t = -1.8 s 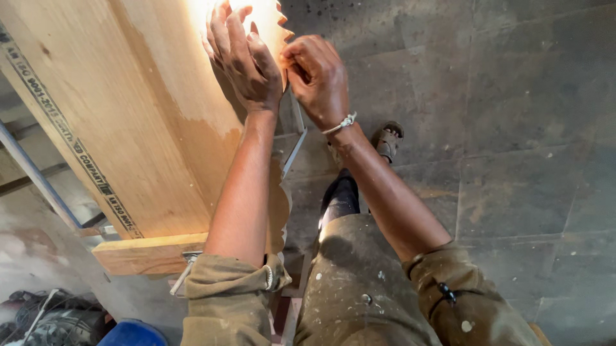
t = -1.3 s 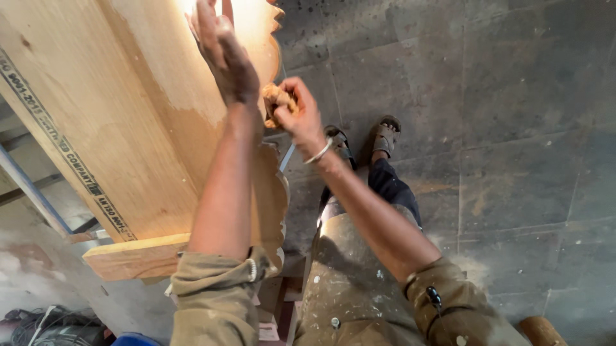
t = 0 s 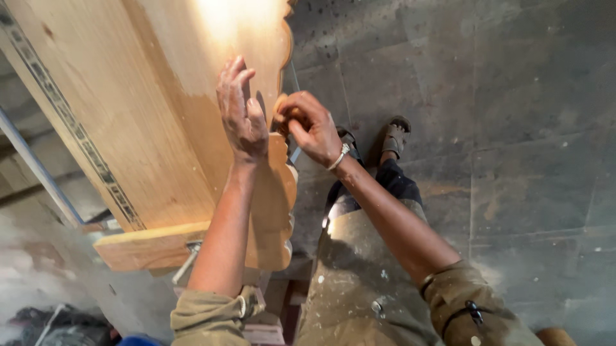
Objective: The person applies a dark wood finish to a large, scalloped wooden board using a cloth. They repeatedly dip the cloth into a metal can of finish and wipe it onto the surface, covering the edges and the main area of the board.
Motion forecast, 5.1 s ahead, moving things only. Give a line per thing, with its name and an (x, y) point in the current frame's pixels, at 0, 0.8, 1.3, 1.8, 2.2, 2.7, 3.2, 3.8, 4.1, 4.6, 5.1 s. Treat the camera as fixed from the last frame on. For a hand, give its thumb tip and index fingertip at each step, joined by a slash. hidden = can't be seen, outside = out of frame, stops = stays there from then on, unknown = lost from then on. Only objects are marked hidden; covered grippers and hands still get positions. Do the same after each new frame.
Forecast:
orange stained cloth rag: (283, 111) (280, 128) (274, 126) (296, 99) (289, 137) (294, 140) (293, 149) (291, 164) (300, 160) (301, 201) (297, 211)
left hand: (250, 100)/(251, 75) (248, 114)/(235, 88) (245, 114)/(235, 87) (248, 113)/(237, 87) (247, 113)/(237, 87) (251, 113)/(240, 89) (252, 113)/(245, 88) (243, 133)/(242, 107) (254, 181)/(246, 157) (267, 182)/(252, 158) (267, 182)/(255, 158)
right hand: (297, 119)/(284, 109) (279, 125)/(282, 118) (279, 121)/(280, 115) (299, 91)/(296, 75) (299, 135)/(293, 131) (304, 141)/(299, 129) (305, 154)/(299, 145) (298, 169)/(295, 161) (307, 165)/(302, 152) (305, 195)/(304, 186) (307, 215)/(300, 205)

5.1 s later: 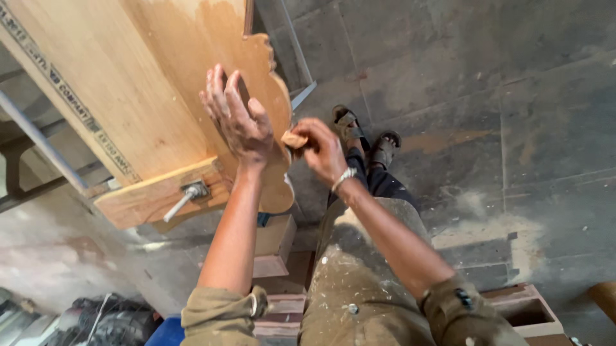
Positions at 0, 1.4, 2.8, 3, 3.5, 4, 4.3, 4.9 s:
orange stained cloth rag: (295, 141) (296, 173) (296, 181) (283, 214) (297, 202) (285, 210) (187, 224) (279, 291)
left hand: (251, 97)/(234, 71) (256, 102)/(238, 77) (269, 166)/(267, 140) (271, 164)/(268, 136) (276, 168)/(273, 139) (274, 159)/(276, 132) (274, 156)/(276, 129) (280, 169)/(273, 141)
right hand: (307, 146)/(297, 133) (301, 173)/(298, 162) (303, 192)/(300, 179) (289, 217)/(294, 206) (292, 209)/(298, 203) (279, 216)/(289, 211) (184, 224)/(195, 219) (285, 301)/(277, 275)

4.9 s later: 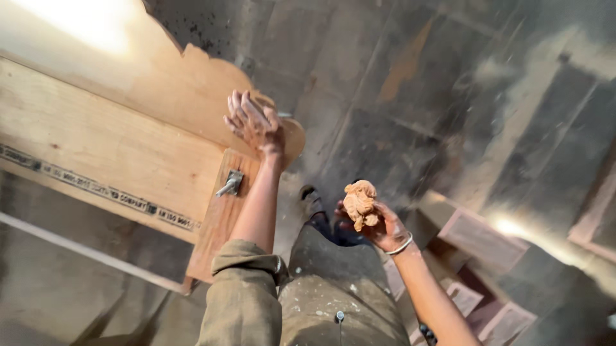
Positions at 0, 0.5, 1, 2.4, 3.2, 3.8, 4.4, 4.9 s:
orange stained cloth rag: (360, 203) (309, 79) outside outside outside outside outside outside
left hand: (267, 106)/(244, 90) (267, 104)/(240, 86) (210, 48)/(181, 42) outside outside outside outside unknown
right hand: (370, 201)/(347, 195) (319, 96)/(301, 78) outside outside outside outside outside outside

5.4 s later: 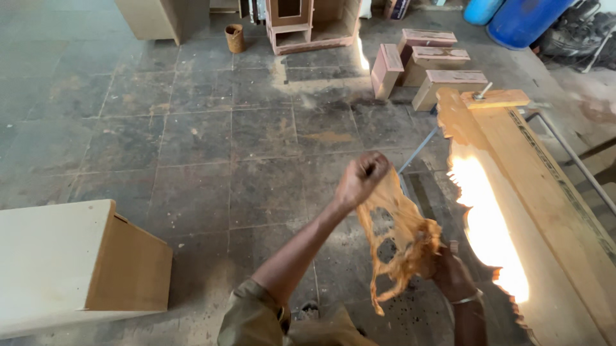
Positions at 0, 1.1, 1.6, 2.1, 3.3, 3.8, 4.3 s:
orange stained cloth rag: (399, 235) (450, 262) (564, 271) (569, 304) (527, 276) (457, 284) (458, 294)
left hand: (385, 167)/(382, 170) (352, 153)/(350, 157) (484, 279)/(474, 252) (497, 283)/(493, 273) (515, 224)/(515, 233) (517, 268)/(518, 268) (474, 271)/(471, 264)
right hand: (444, 245)/(424, 247) outside outside outside outside (483, 261)/(468, 257) (487, 274)/(444, 260)

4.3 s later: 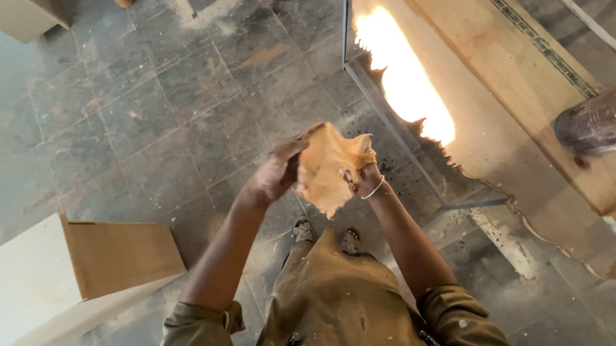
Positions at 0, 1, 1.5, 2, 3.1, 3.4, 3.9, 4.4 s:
orange stained cloth rag: (331, 168) (349, 188) (332, 197) (331, 186) (399, 123) (431, 117) (555, 119) hidden
left hand: (306, 144)/(321, 136) (313, 180)/(323, 180) (317, 179)/(328, 183) (319, 182)/(322, 183) (382, 119)/(379, 115) (418, 112)/(415, 110) (526, 115)/(513, 113) (537, 114)/(536, 120)
right hand: (369, 136)/(329, 140) (378, 165)/(343, 173) (352, 176)/(335, 184) (353, 161)/(334, 169) (406, 120)/(406, 113) (437, 120)/(434, 114) (570, 117)/(559, 113) outside

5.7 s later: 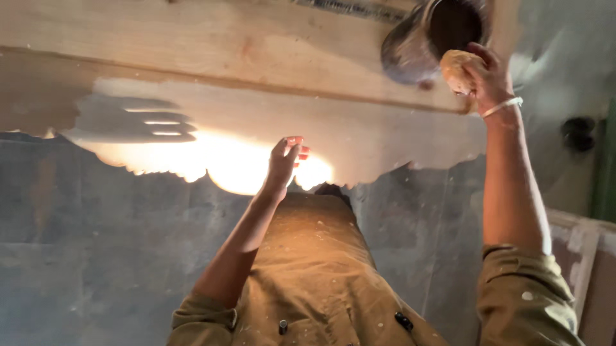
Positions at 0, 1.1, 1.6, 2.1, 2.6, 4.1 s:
orange stained cloth rag: (460, 71) (229, 168) (220, 172) (220, 183) hidden (424, 160)
left hand: (299, 145)/(302, 141) (192, 140)/(198, 133) (196, 139)/(205, 132) (212, 150)/(219, 145) (233, 154)/(241, 151) (403, 138)/(414, 130)
right hand: (462, 64)/(459, 51) (243, 175)/(242, 170) (225, 187)/(228, 175) (223, 197)/(222, 178) unknown

